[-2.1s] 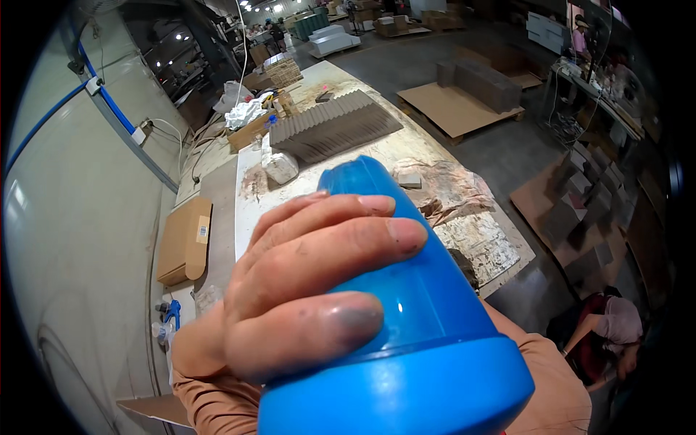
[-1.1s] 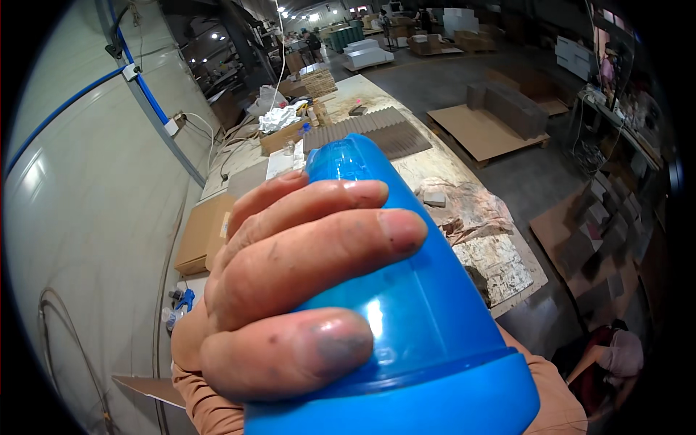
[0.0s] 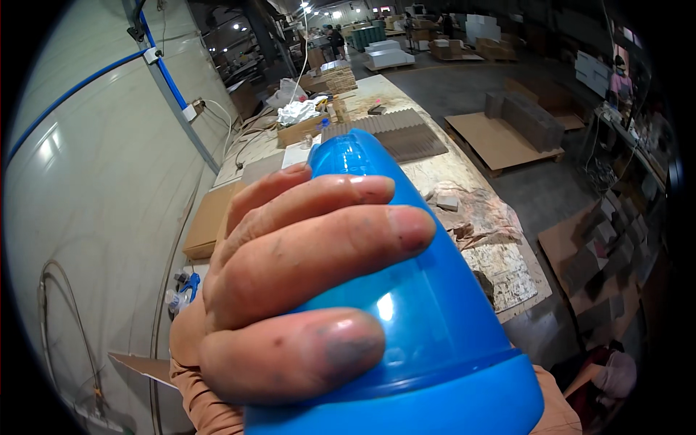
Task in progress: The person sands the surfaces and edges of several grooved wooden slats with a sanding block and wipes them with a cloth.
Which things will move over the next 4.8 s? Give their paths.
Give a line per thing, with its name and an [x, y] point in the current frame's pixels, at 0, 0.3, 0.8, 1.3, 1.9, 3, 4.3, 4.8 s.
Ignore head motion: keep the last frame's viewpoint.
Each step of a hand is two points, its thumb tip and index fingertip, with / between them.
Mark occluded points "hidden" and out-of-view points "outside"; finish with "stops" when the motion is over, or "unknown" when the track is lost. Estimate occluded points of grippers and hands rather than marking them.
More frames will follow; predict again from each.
blue plastic shaker bottle: [397, 291] [403, 265] [384, 255] [372, 252] [344, 258] [315, 256] [291, 241] [310, 258]
left hand: [398, 397]/[439, 277] [388, 383]/[428, 257] [388, 365]/[387, 220] [386, 356]/[373, 217] [360, 372]/[354, 229] [337, 357]/[314, 253] [319, 299]/[268, 247] [316, 286]/[294, 218]

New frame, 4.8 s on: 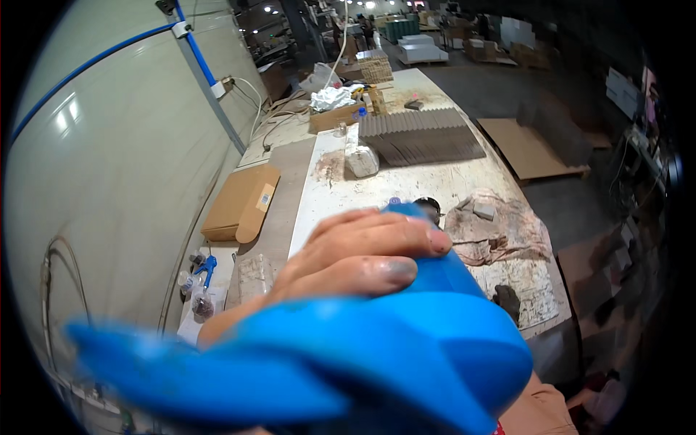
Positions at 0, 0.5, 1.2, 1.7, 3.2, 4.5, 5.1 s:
blue plastic shaker bottle: [419, 310] [434, 252] [203, 236] [208, 251] hidden hidden hidden
left hand: [416, 339]/[406, 257] [411, 316]/[402, 221] [203, 223]/[181, 229] [211, 242]/[189, 245] [516, 268]/[524, 261] [540, 290]/[536, 291] [544, 303]/[543, 303]
right hand: [495, 301]/[500, 287] [497, 298]/[500, 286] [503, 300]/[509, 286] [505, 300]/[512, 286] [523, 336]/[523, 331] [508, 358]/[503, 358] [553, 358]/[548, 362]

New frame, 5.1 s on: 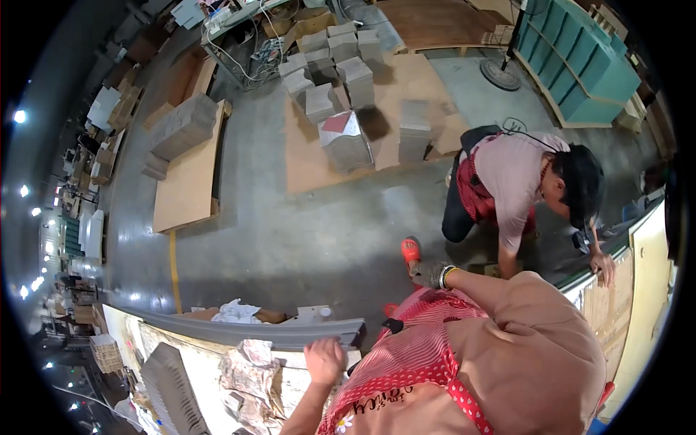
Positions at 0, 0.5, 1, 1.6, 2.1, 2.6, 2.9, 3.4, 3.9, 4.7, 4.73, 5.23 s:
stack of grey-brown wooden slats: [171, 389] [171, 389] [171, 389] [171, 389] [171, 389] [171, 389] [171, 389] [179, 402] [180, 407] [183, 416] [182, 416] [184, 407]
crumpled grey and pink cloth: hidden hidden hidden hidden hidden [143, 377] [143, 377] [161, 387] [164, 399] [156, 396] [155, 396] [150, 388]
left hand: [336, 344]/[337, 340] [346, 346]/[338, 340] [342, 338]/[337, 336] [286, 310]/[285, 311] [215, 313]/[212, 317] [192, 348]/[191, 357] [179, 356]/[189, 384] [171, 365]/[190, 381] [173, 362]/[181, 373] [178, 362]/[186, 373] stops
right hand: [414, 278]/[417, 278] [408, 216]/[409, 214] [347, 200]/[351, 200] [279, 200]/[281, 200] [205, 262]/[207, 261] [162, 317]/[161, 320] [152, 346]/[146, 353] [164, 385]/[164, 392] [167, 382]/[170, 394] [154, 379]/[158, 392] stops

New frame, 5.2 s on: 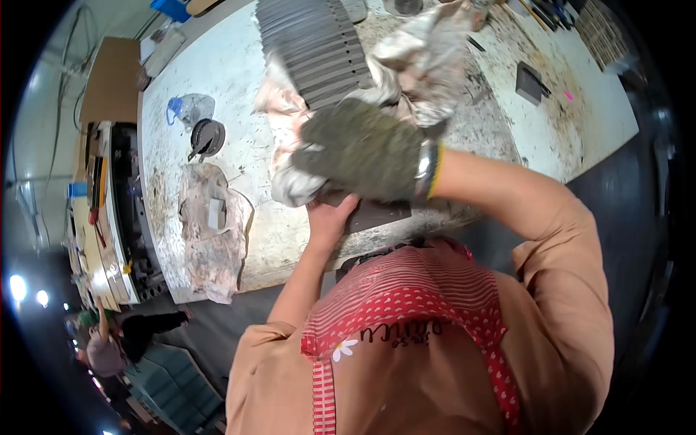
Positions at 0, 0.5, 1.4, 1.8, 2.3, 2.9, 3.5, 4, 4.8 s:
stack of grey-brown wooden slats: [329, 85] [335, 61] [340, 98] [329, 88] [334, 101] [349, 126] [357, 130] [357, 124] [300, 165]
crumpled grey and pink cloth: [364, 103] [306, 111] [462, 87] [486, 87] stops
left hand: [352, 193]/[334, 172] [359, 188]/[328, 162] [345, 209]/[326, 175] [244, 89]/[257, 82] [271, 53]/[301, 51] [283, 64]/[308, 59] [293, 59]/[316, 56] [287, 60]/[307, 55] [213, 107]/[237, 97]
right hand: [340, 161]/[308, 136] [329, 136]/[304, 108] [443, 65]/[439, 39] [361, 6]/[351, 20] [346, 36]/[346, 17] [355, 42]/[352, 38] outside [400, 97]/[400, 70] [360, 196]/[345, 161]

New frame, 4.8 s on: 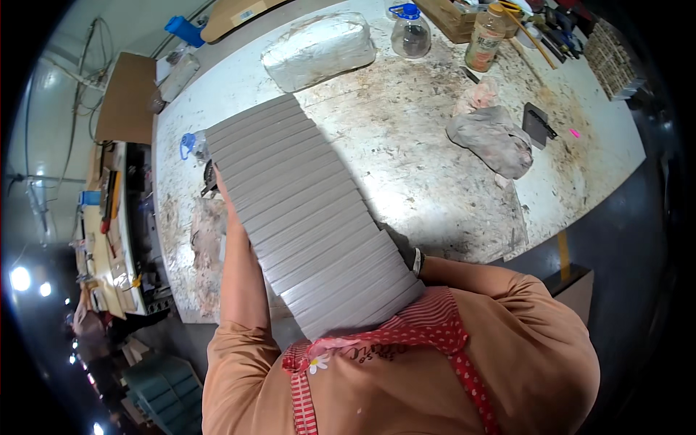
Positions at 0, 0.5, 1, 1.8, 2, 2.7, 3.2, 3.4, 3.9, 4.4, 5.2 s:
stack of grey-brown wooden slats: [308, 212] [360, 195] [371, 198] [369, 187] [358, 179] [368, 168] [362, 152] [361, 144] [363, 148] [358, 149] [362, 154]
left hand: [226, 149]/[249, 139] [331, 87]/[324, 97] [348, 94]/[341, 91] [349, 84]/[338, 76] [347, 82]/[335, 73] [257, 149]/[273, 134] [272, 87]/[303, 87] [278, 90]/[294, 88] [273, 208]/[288, 191] [309, 216]/[318, 201] [284, 206]/[298, 185]
right hand: [361, 248]/[349, 213] [458, 255]/[451, 225] [466, 277]/[459, 244] [418, 264]/[439, 205] [408, 258]/[430, 204] [443, 106]/[431, 97] [372, 69]/[370, 52] [373, 62]/[371, 52] [456, 141]/[441, 137] [444, 167]/[421, 159] [443, 155]/[426, 147]

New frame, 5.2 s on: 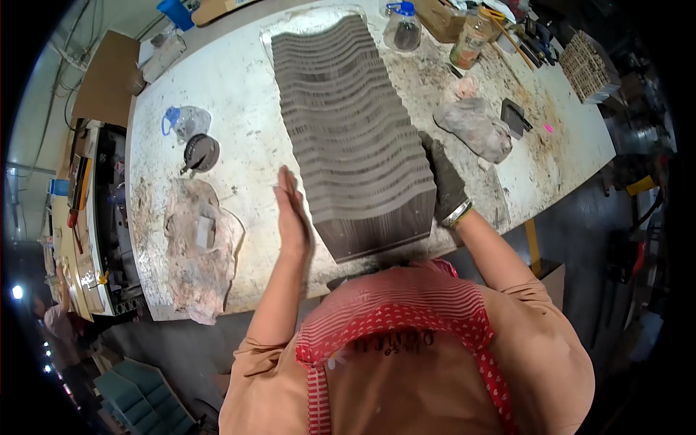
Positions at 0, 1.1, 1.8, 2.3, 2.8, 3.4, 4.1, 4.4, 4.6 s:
left hand: [273, 180]/[285, 163] [268, 83]/[288, 91] [272, 56]/[301, 59] [260, 62]/[273, 70] [250, 157]/[259, 149] [343, 233]/[315, 202] [336, 226]/[315, 197] stops
right hand: [433, 136]/[414, 131] [381, 47]/[365, 55] [358, 34]/[350, 42] [357, 39]/[363, 37] [451, 109]/[436, 107] [422, 190]/[429, 152] [417, 188]/[425, 153] [408, 198]/[410, 173] [417, 183]/[428, 151]

